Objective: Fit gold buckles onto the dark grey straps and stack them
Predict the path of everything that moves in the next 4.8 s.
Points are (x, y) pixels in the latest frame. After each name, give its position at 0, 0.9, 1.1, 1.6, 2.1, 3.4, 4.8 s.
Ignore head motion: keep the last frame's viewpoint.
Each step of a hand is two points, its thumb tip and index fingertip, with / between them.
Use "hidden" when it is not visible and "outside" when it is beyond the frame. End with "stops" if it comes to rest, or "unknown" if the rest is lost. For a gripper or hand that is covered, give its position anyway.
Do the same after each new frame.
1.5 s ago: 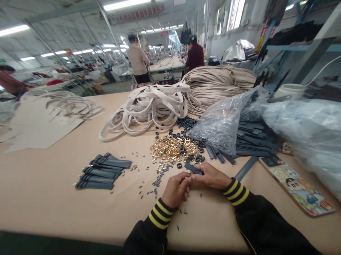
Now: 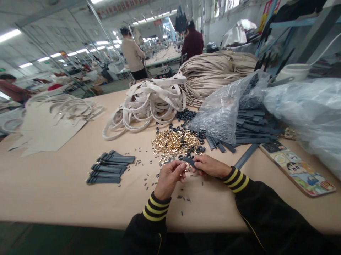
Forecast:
dark grey strap: (191, 162) (192, 171) (189, 170) (184, 166) (184, 167) (182, 167) (191, 170)
gold buckle: (185, 166) (189, 170) (191, 171) (189, 167) (190, 167) (189, 167) (184, 168)
left hand: (186, 165)/(186, 168) (187, 168)/(186, 170) (193, 170)/(192, 172) (189, 166)/(187, 168) (184, 164)/(185, 166) (188, 166)/(185, 166) (188, 168)/(183, 171)
right hand: (194, 165)/(194, 169) (193, 170)/(191, 174) (191, 170)/(194, 171) (191, 169)/(191, 170) (192, 170)/(193, 171) (190, 169)/(191, 164) (194, 174)/(196, 175)

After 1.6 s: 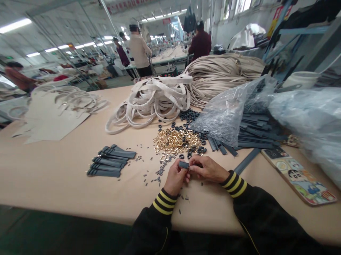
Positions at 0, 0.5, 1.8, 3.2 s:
dark grey strap: (185, 166) (185, 167) (183, 166) (191, 170)
right hand: (192, 169)/(191, 170) (192, 170)/(193, 171) (190, 169)/(192, 165) (194, 174)/(196, 176)

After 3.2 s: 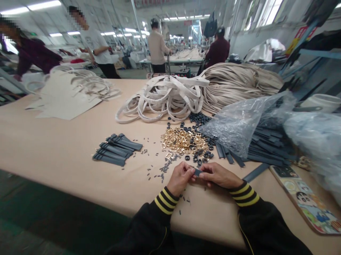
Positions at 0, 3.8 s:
left hand: (196, 169)/(189, 171) (196, 174)/(198, 178)
right hand: (200, 177)/(201, 179) (192, 174)/(194, 178)

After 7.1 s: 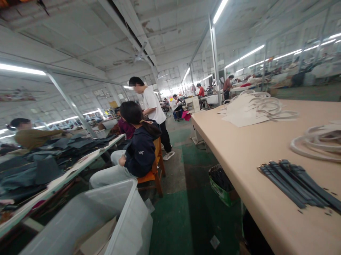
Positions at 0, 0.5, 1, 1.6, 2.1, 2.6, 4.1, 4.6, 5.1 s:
dark grey strap: hidden hidden outside outside hidden hidden (283, 179) stops

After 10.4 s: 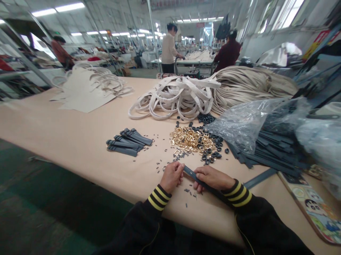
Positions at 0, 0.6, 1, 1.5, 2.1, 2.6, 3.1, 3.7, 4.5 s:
dark grey strap: (201, 182) (217, 154) (208, 157) (200, 162) (200, 165) (197, 164) (197, 164) (200, 161) (195, 163)
dark grey keeper loop: hidden hidden (195, 155) (193, 158) (197, 165) hidden hidden hidden hidden
gold buckle: hidden hidden hidden hidden hidden hidden hidden (194, 159) (198, 168)
left hand: (185, 164)/(183, 172) (205, 158)/(208, 160) (196, 153)/(194, 158) (194, 156)/(192, 160) (197, 162)/(195, 167) (186, 157)/(186, 162) (178, 153)/(175, 153) (194, 155)/(196, 157) (201, 164)/(195, 163)
right hand: (195, 176)/(193, 181) (217, 151)/(218, 160) (209, 158)/(211, 167) (203, 163)/(206, 172) (201, 165)/(204, 172) (201, 167)/(203, 174) (201, 168)/(200, 171) (201, 163)/(199, 167) (199, 166)/(200, 168)

